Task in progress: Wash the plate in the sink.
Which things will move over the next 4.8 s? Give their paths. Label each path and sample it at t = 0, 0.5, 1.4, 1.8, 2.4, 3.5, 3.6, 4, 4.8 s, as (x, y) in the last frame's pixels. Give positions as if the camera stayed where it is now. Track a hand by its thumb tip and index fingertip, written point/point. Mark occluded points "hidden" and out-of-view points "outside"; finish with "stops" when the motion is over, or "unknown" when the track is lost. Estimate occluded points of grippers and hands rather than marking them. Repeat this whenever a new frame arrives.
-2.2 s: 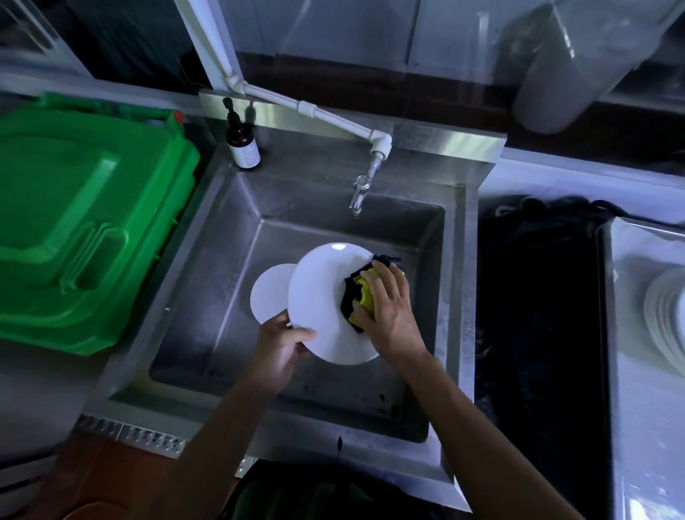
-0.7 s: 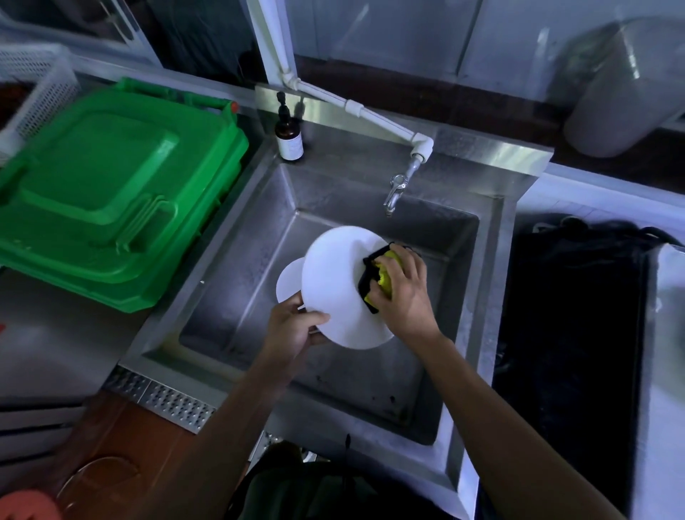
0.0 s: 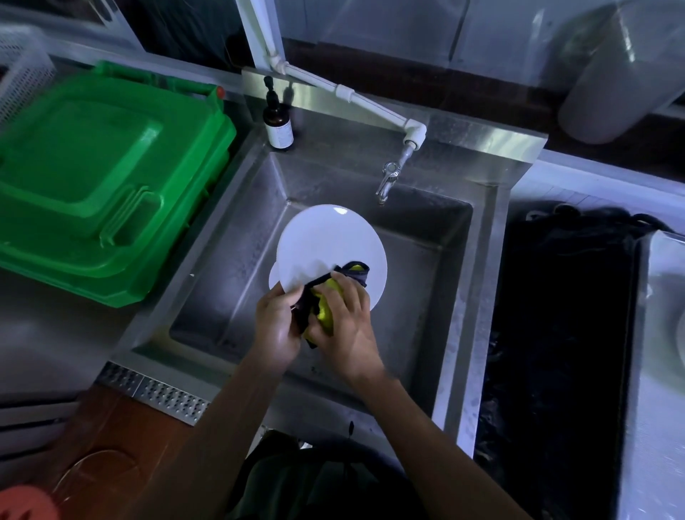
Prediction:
white round plate: (332, 264) (332, 264) (356, 303) (360, 303) (332, 270) (332, 257) (333, 259) (338, 265) (326, 287)
yellow and black cloth: (325, 301) (359, 298) (359, 264) (320, 268) (366, 266) (376, 282) (378, 281) (385, 280) (377, 285)
left hand: (302, 287)/(310, 276) (307, 290)/(306, 274) (322, 326)/(330, 305) (323, 323)/(329, 305) (310, 304)/(313, 283) (312, 298)/(310, 276) (307, 297)/(310, 276) (297, 288)/(307, 275) (287, 280)/(334, 265)
right hand: (311, 319)/(317, 287) (345, 312)/(356, 282) (354, 274)/(359, 238) (318, 286)/(313, 251) (361, 273)/(369, 249) (357, 287)/(396, 254) (361, 284)/(395, 251) (372, 274)/(393, 247) (374, 279)/(366, 266)

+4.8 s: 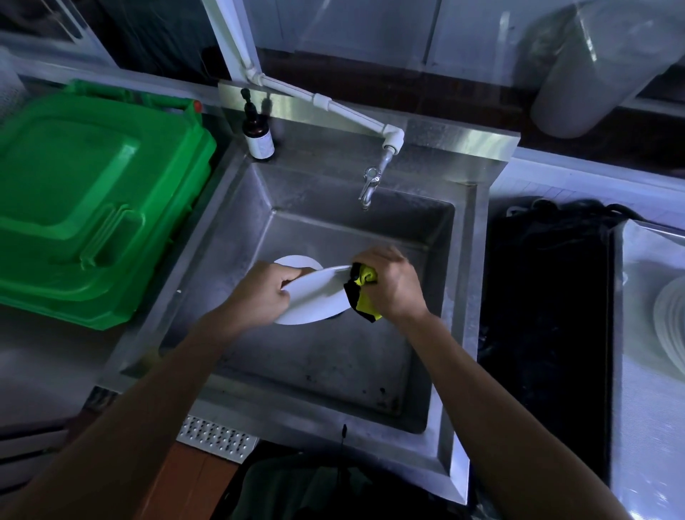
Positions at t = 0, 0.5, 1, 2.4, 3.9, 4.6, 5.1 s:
white round plate: (315, 295) (318, 287) (318, 282) (316, 293) (335, 303) (339, 322) (322, 306)
yellow and black cloth: (365, 289) (365, 286) (369, 284) (332, 302) (382, 274) (305, 283) (346, 265)
left hand: (275, 291)/(322, 273) (285, 293)/(310, 277) (286, 280)/(305, 296) (300, 298)/(303, 288) (307, 317)/(315, 291) (314, 332)/(322, 314) (300, 317)/(308, 294)
right hand: (362, 284)/(354, 271) (375, 286)/(358, 269) (377, 283)/(362, 265) (318, 294)/(337, 275) (382, 285)/(391, 255) (316, 305)/(308, 275) (348, 276)/(349, 246)

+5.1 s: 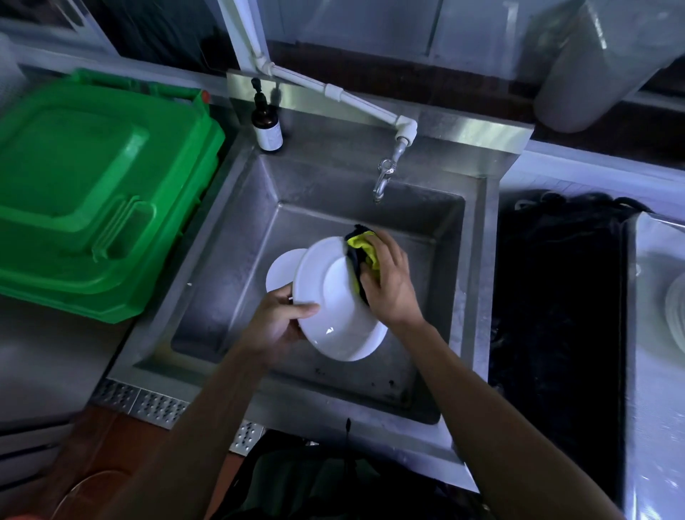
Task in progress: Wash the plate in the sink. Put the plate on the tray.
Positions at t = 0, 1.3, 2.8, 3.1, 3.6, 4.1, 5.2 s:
white round plate: (340, 298) (295, 250) (457, 287) (566, 277) outside outside outside
yellow and black cloth: (363, 257) (323, 266) (474, 264) (574, 314) outside outside outside
left hand: (319, 309)/(325, 286) (282, 259)/(297, 252) (434, 286)/(444, 280) (527, 273)/(531, 275) outside outside (675, 355)/outside
right hand: (365, 269)/(365, 238) (317, 284)/(332, 255) (477, 292)/(485, 245) (572, 343)/(584, 295) outside outside outside

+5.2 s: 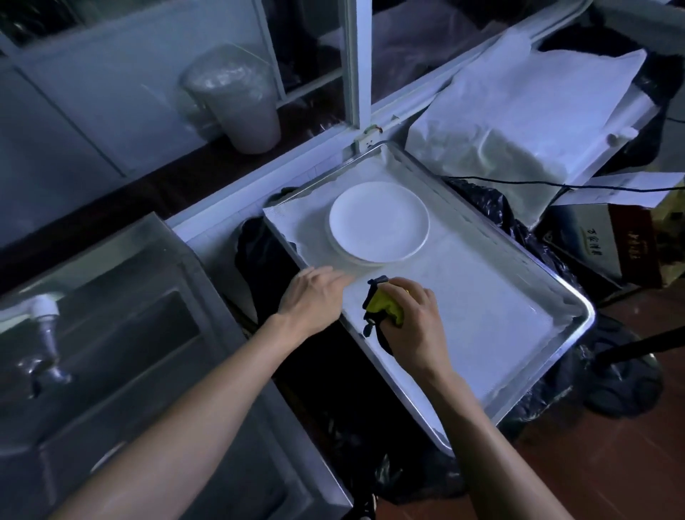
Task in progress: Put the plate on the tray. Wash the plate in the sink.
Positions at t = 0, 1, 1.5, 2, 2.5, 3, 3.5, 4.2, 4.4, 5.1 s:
yellow and black cloth: (382, 307) (68, 488) (77, 494) (93, 480) (102, 492) outside outside (3, 496) outside outside
white round plate: (117, 492) (117, 492) (128, 487) (136, 484) (140, 487) (124, 510) (90, 502) outside outside outside
left hand: (329, 291)/(342, 285) outside outside outside outside outside outside outside outside outside
right hand: (390, 326)/(377, 288) (89, 490)/(54, 477) (96, 490)/(61, 493) (114, 476)/(74, 477) (114, 493)/(90, 485) outside/(61, 514) outside (36, 517)/outside outside outside

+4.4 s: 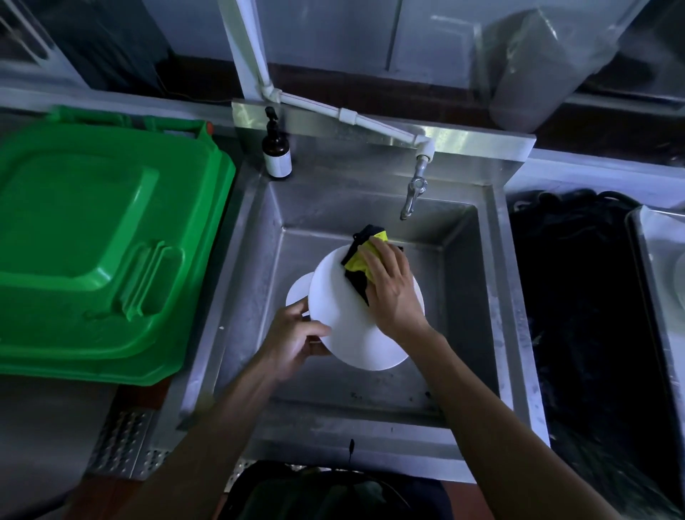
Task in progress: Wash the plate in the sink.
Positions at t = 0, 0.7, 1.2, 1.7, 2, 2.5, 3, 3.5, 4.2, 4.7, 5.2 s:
yellow and black cloth: (365, 257) (312, 274) (365, 232) (386, 272) (349, 285) (356, 291) (386, 281) (371, 259) (326, 256) (387, 262) (389, 287)
white round plate: (366, 307) (355, 294) (352, 279) (354, 266) (350, 265) (329, 267) (339, 281) (357, 310) (365, 304) (347, 272) (345, 261)
left hand: (330, 335)/(339, 304) (315, 323)/(326, 301) (321, 310)/(330, 281) (334, 306)/(335, 271) (329, 310)/(332, 275) (304, 314)/(307, 287) (305, 323)/(311, 302) (319, 333)/(335, 309) (321, 327)/(337, 301) (319, 313)/(326, 282) (313, 306)/(320, 278)
right hand: (379, 289)/(367, 252) (310, 304)/(309, 272) (379, 263)/(366, 226) (388, 298)/(385, 266) (349, 311)/(349, 283) (356, 318)/(357, 290) (393, 290)/(404, 257) (387, 272)/(383, 234) (339, 277)/(328, 240) (389, 279)/(395, 249) (386, 294)/(410, 261)

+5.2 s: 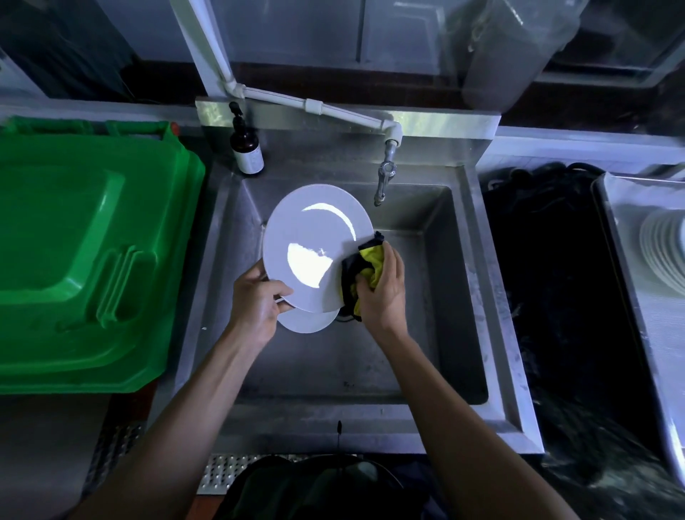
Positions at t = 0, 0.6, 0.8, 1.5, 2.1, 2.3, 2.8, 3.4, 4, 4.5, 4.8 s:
yellow and black cloth: (365, 271) (361, 255) (354, 253) (354, 279) (360, 274) (359, 274) (354, 281) (306, 281) (314, 275) (357, 257) (363, 251)
white round plate: (318, 249) (313, 273) (312, 280) (310, 282) (313, 273) (314, 272) (304, 270) (294, 266) (302, 260) (305, 257) (313, 271)
left hand: (290, 295)/(294, 267) (275, 300)/(293, 271) (276, 301)/(299, 267) (261, 292)/(306, 265) (265, 276)/(284, 294) (288, 268)/(302, 277) (286, 275)/(284, 266) (281, 279)/(280, 263) (285, 270)/(284, 255) (281, 274)/(285, 256) (285, 293)/(293, 273)
right hand: (363, 279)/(383, 244) (361, 258)/(366, 216) (354, 258)/(351, 214) (356, 276)/(346, 257) (356, 272)/(360, 256) (356, 274)/(358, 258) (367, 295)/(351, 265) (316, 286)/(309, 257) (319, 297)/(314, 268) (365, 276)/(363, 243) (366, 259)/(366, 231)

